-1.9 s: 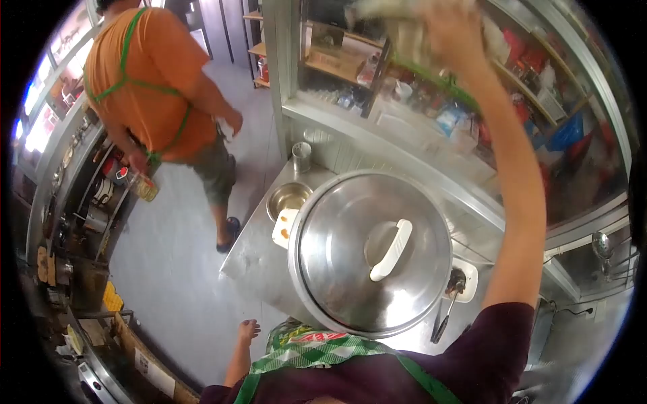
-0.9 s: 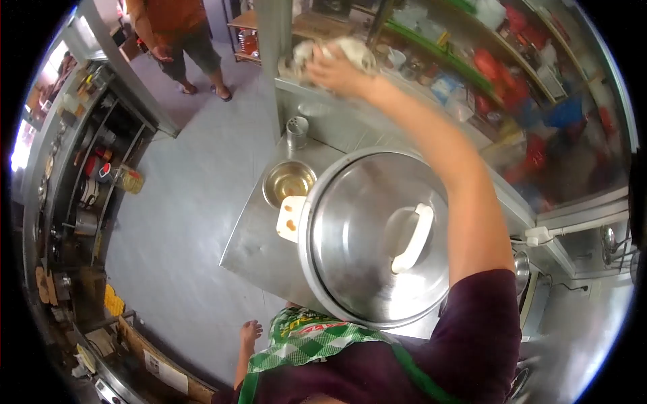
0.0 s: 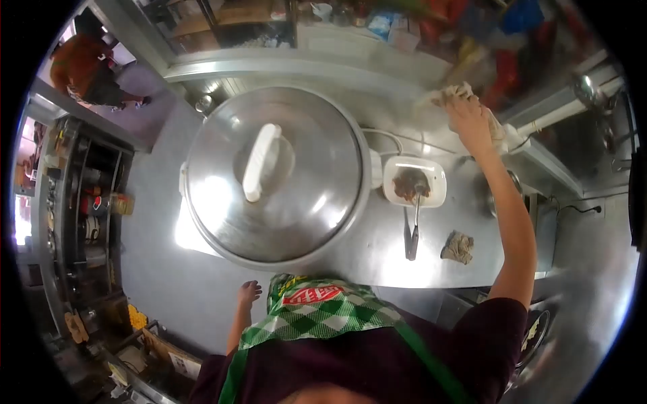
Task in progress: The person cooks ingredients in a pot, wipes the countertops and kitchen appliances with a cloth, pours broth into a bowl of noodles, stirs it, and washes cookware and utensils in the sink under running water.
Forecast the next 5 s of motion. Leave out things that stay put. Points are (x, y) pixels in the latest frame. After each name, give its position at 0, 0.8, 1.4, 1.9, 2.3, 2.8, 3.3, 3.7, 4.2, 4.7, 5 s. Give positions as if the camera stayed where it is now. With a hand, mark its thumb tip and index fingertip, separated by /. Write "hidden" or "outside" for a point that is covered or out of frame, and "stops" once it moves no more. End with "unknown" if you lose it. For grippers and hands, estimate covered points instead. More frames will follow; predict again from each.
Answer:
beige cleaning cloth: (471, 111) (380, 92) (377, 177) (373, 110) (360, 127) hidden hidden hidden hidden hidden hidden
left hand: (253, 281)/(256, 282) (259, 292)/(261, 293) (259, 295)/(261, 295) (260, 304)/(261, 303) (263, 310)/(264, 310) (266, 313)/(269, 312) (267, 319)/(270, 318) (167, 382)/(162, 374) unknown
right hand: (460, 120)/(450, 104) (361, 92)/(350, 78) (388, 175)/(364, 167) (368, 127)/(368, 111) (363, 141)/(359, 132) (353, 124)/(355, 118) (355, 127)/(350, 116) (384, 126)/(388, 114) (155, 307)/(147, 300) (115, 338)/(112, 336) (109, 355)/(108, 356)

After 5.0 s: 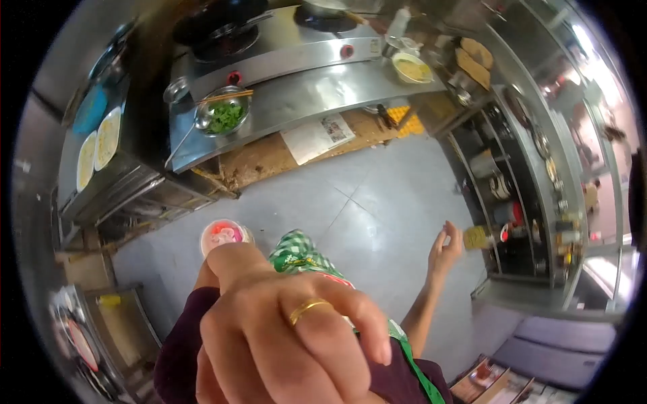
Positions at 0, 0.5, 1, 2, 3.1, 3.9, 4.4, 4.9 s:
left hand: outside (325, 60)/(324, 58) (274, 20)/(279, 23) (278, 38)/(281, 43) (266, 38)/(272, 42) (264, 30)/(273, 35) (268, 29)/(276, 36) (305, 43)/(306, 46)
right hand: (446, 231)/(448, 224) (427, 110)/(426, 106) (412, 62)/(409, 63) (358, 10)/(355, 11) (361, 13)/(356, 15) (378, 32)/(373, 36) (378, 49)/(374, 51) (409, 75)/(409, 80)

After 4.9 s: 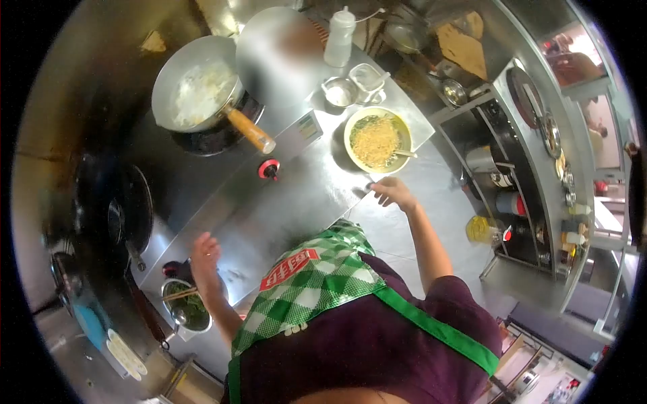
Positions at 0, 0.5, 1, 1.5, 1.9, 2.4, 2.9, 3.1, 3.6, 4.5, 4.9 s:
bowl of noodles: (378, 140) (385, 144) (447, 118) (488, 53) (496, 27) (497, 21) (494, 23) (491, 24) (486, 26) stops
white soup spoon: (404, 154) (411, 153) (468, 127) (507, 68) (514, 36) (514, 29) (511, 30) (509, 31) (503, 31) stops
left hand: (203, 242)/(207, 235) (365, 169)/(358, 162) (432, 128)/(433, 124) (481, 54)/(479, 53) (495, 27)/(490, 25) (499, 22)/(491, 20) (495, 24)/(486, 23) (492, 26)/(483, 25) (487, 28)/(478, 27) stops
right hand: (374, 185)/(376, 187) (398, 170)/(394, 159) (463, 143)/(457, 132) (539, 65)/(535, 65) outside outside (532, 0)/outside (531, 1)/outside (532, 1)/outside (531, 1)/outside outside

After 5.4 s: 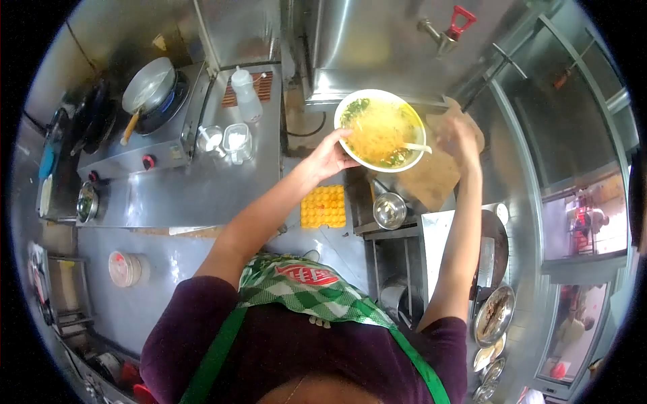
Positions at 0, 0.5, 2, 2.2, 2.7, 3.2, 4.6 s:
bowl of noodles: (380, 130) (311, 175) (226, 196) stops
white soup spoon: (417, 147) (344, 195) (236, 198) (242, 206) (238, 205) (227, 204) (224, 202)
left hand: (349, 131)/(360, 131) (274, 176)/(291, 172) (164, 260)/(171, 260) (158, 281)/(166, 283) (152, 267)/(159, 270) (164, 283)/(171, 286) (166, 281)/(173, 283)
right hand: (456, 119)/(447, 118) (354, 183)/(351, 172) (239, 195)/(241, 194) (250, 204)/(248, 203) (247, 203)/(245, 202) (235, 199)/(237, 197) (239, 205)/(238, 203)

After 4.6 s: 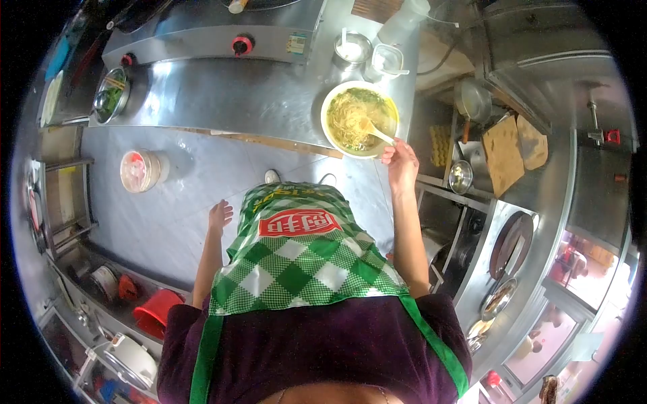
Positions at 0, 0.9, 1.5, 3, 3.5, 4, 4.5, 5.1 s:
left hand: (222, 201)/(228, 202) (224, 205)/(229, 208) (225, 204)/(229, 207) (237, 206)/(240, 208) (254, 167)/(256, 172) (258, 157)/(260, 163) (249, 199)/(253, 201) (261, 198)/(263, 201)
right hand: (401, 144)/(394, 139) (377, 165)/(374, 155) (371, 155)/(369, 146) (375, 171)/(371, 158) (365, 169)/(365, 159) (374, 163)/(377, 163) (387, 139)/(385, 135) (386, 141)/(385, 137)

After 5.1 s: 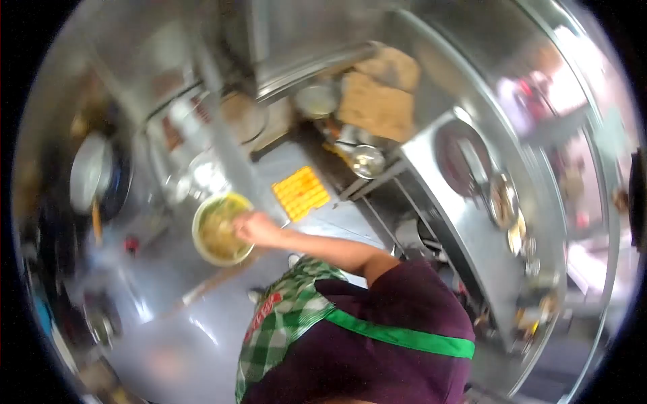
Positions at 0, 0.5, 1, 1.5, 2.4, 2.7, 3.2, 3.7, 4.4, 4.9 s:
white soup spoon: (223, 236) (242, 228) (152, 292) outside outside hidden hidden (102, 394) (190, 277) (149, 297)
red and black stove knob: (131, 243) (131, 243) (131, 243) (131, 243) (131, 243) (131, 243) (131, 243) (131, 243) (131, 243) (146, 231)
left hand: (239, 323)/(245, 323) (223, 307)/(228, 307) (244, 347)/(250, 346) (264, 389)/(267, 384) (219, 400)/(224, 397) (206, 399)/(209, 395) outside (188, 392)/(191, 391) (151, 318)/(160, 321) (131, 244)/(138, 250)
right hand: (240, 230)/(239, 227) (246, 227)/(243, 224) (179, 252)/(177, 253) outside unknown

